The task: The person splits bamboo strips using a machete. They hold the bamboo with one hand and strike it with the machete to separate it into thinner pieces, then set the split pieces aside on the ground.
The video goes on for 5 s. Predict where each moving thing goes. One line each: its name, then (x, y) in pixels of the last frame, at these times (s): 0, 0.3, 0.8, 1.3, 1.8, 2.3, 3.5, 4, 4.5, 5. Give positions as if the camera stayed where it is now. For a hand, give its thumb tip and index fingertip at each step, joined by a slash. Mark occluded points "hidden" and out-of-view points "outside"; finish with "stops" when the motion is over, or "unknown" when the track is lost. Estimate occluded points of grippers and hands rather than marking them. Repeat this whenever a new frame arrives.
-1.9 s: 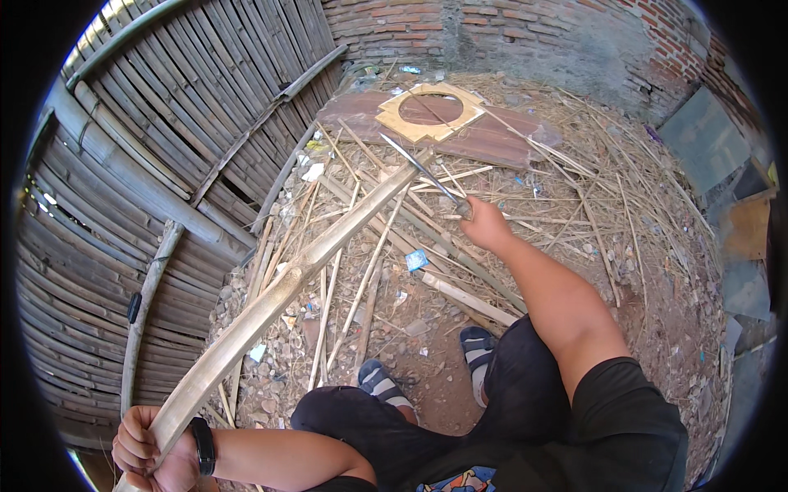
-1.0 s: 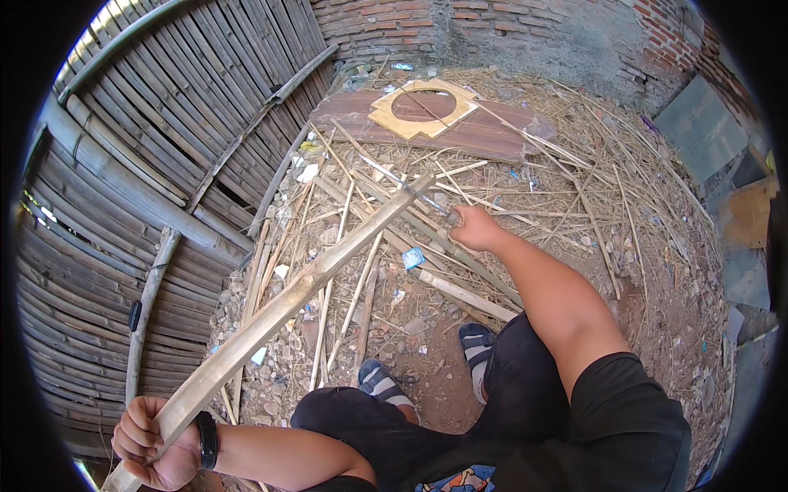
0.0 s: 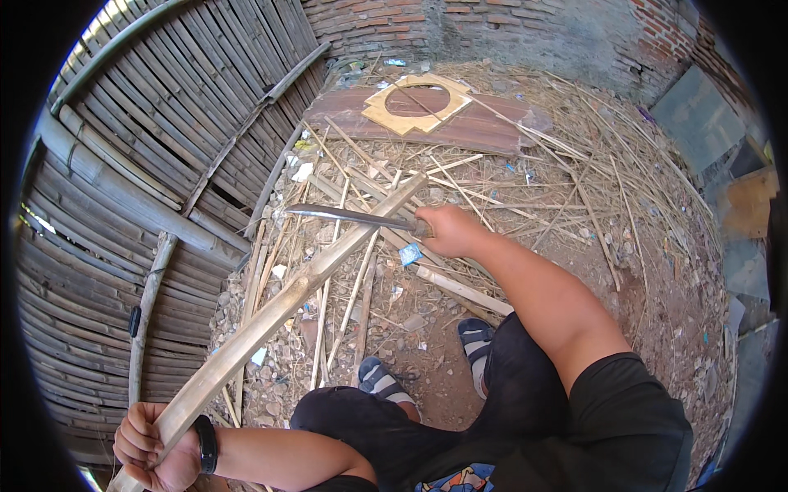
long flat bamboo strip: (276, 311) (286, 325) (295, 316) (278, 317) (267, 331) (266, 357) (280, 330) (281, 324) stops
machete: (369, 219) (487, 211) (465, 157) (514, 166) (365, 202) (343, 285) (344, 301) (316, 311) (319, 311) (310, 319)
left hand: (131, 466)/(147, 467) (134, 468)/(147, 470) (135, 480)/(146, 478) (135, 477)/(148, 476) (136, 468)/(151, 466) (149, 477)/(156, 467) (144, 370)/(170, 371) (143, 352)/(164, 362) (142, 336)/(162, 356) (139, 322)/(156, 346)
right hand: (434, 237)/(428, 218) (499, 224)/(504, 215) (480, 208)/(485, 196) (506, 203)/(514, 200) (420, 251)/(420, 231) (407, 303)/(401, 279) (379, 348)/(381, 329) (364, 356)/(365, 335) stops

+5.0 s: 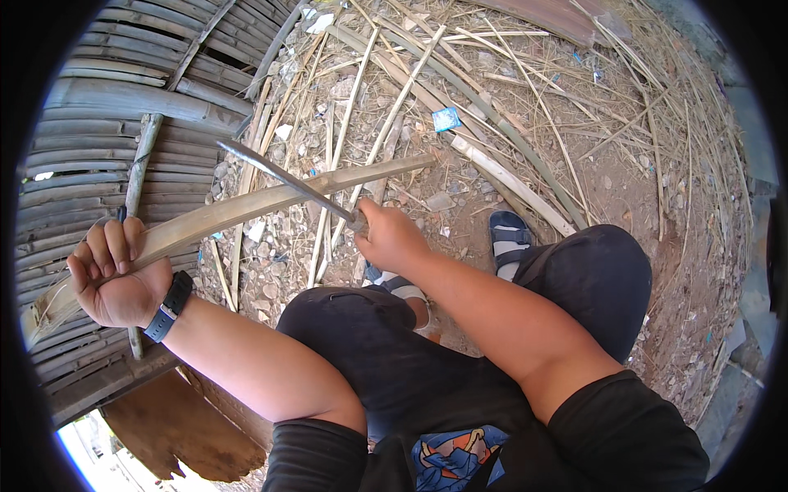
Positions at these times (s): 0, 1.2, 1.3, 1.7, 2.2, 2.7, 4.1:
long flat bamboo strip: (259, 203) (256, 203) (253, 202) (255, 201) (253, 203) (215, 205) (198, 153)
machete: (308, 192) (404, 183) (410, 179) (386, 177) (335, 187) (385, 131) (345, 63)
left hand: (70, 259)/(96, 279) (81, 246)/(103, 268) (82, 244)/(104, 266) (81, 247)/(104, 269) (78, 250)/(100, 272) (69, 342)/(95, 350) (89, 418)/(109, 409)
right hand: (376, 237)/(380, 215) (414, 227)/(421, 212) (420, 225)/(431, 212) (411, 233)/(418, 219) (385, 241)/(395, 221) (406, 196)/(418, 181) (467, 98)/(472, 67)

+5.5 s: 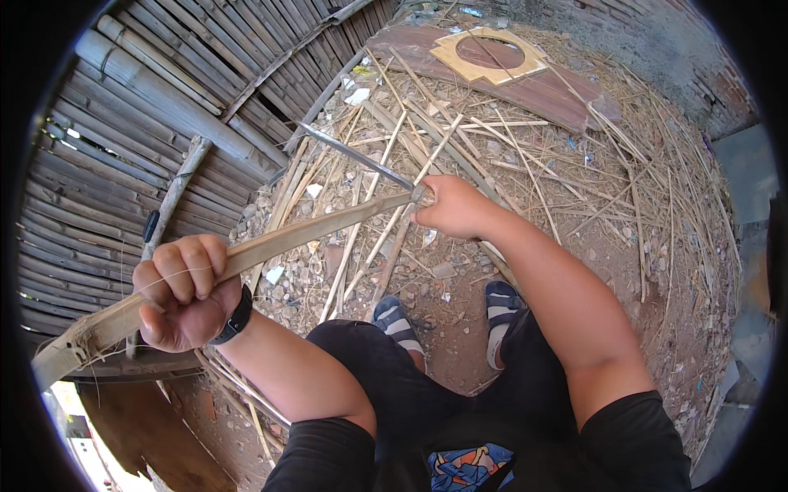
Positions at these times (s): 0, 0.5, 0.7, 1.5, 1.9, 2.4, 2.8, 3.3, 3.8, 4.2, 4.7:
long flat bamboo strip: (295, 235) (310, 240) (310, 237) (336, 227) (336, 231) (334, 230) (332, 229) (330, 227) (335, 220) (324, 224) (314, 228)
machete: (372, 165) (344, 231) (351, 230) (403, 224) (362, 234) (410, 232) (344, 232) (360, 226) (375, 227) (410, 250) (410, 243)
left hand: (146, 320)/(172, 313) (181, 271)/(194, 273) (176, 263)/(190, 269) (173, 230)/(189, 255) (166, 234)/(182, 258) (166, 232)/(181, 256) (165, 226)/(181, 253) (165, 213)/(181, 242) (176, 197)/(190, 228) (175, 209)/(187, 236) (171, 221)/(186, 247)
right hand: (414, 224)/(418, 204) (387, 291)/(395, 269) (383, 290)/(392, 270) (412, 279)/(419, 267) (398, 289)/(403, 274) (422, 284)/(429, 274) (392, 285)/(396, 265) (386, 285)/(395, 268) (398, 284)/(407, 270) (414, 275)/(422, 266) (413, 280)/(422, 270)

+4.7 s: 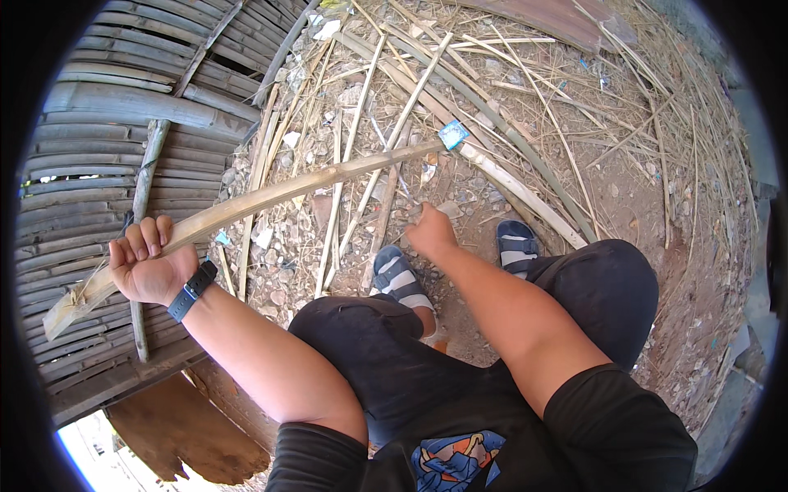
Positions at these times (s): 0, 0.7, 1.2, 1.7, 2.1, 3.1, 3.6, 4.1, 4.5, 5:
long flat bamboo strip: (271, 194) (229, 168) (233, 164) (237, 159) (246, 198) (283, 223) (301, 238) (224, 231) (245, 190) (175, 199)
machete: (401, 182) (393, 69) (458, 13) (479, 2) (432, 35) (520, 43) (530, 59) (432, 20) (316, 45) (314, 38)
left hand: (110, 247)/(132, 267) (96, 421)/(121, 419) unknown
right hand: (410, 225)/(419, 212) (497, 110)/(499, 84) (513, 86)/(517, 63) (509, 78)/(519, 65) (491, 106)/(497, 86) (538, 112)/(541, 98) (557, 114)/(564, 102) (471, 113)/(481, 92) (363, 170)/(372, 109) (354, 159)/(365, 106)

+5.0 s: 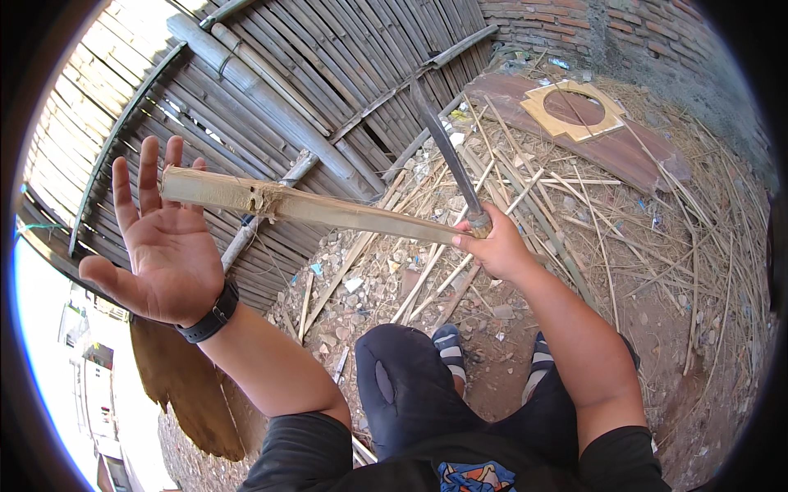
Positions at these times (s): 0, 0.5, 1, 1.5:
long flat bamboo strip: (345, 215) (340, 227) (398, 275) (409, 266)
machete: (453, 165) (460, 172) (427, 245) (407, 267)
left hand: (88, 271)/(135, 154) (82, 168)/(155, 104) (52, 238)/(102, 178) (74, 237)/(106, 206)
right hand: (456, 240)/(469, 213) (465, 245)/(486, 213) (451, 323)/(468, 300) (456, 333)/(466, 309)

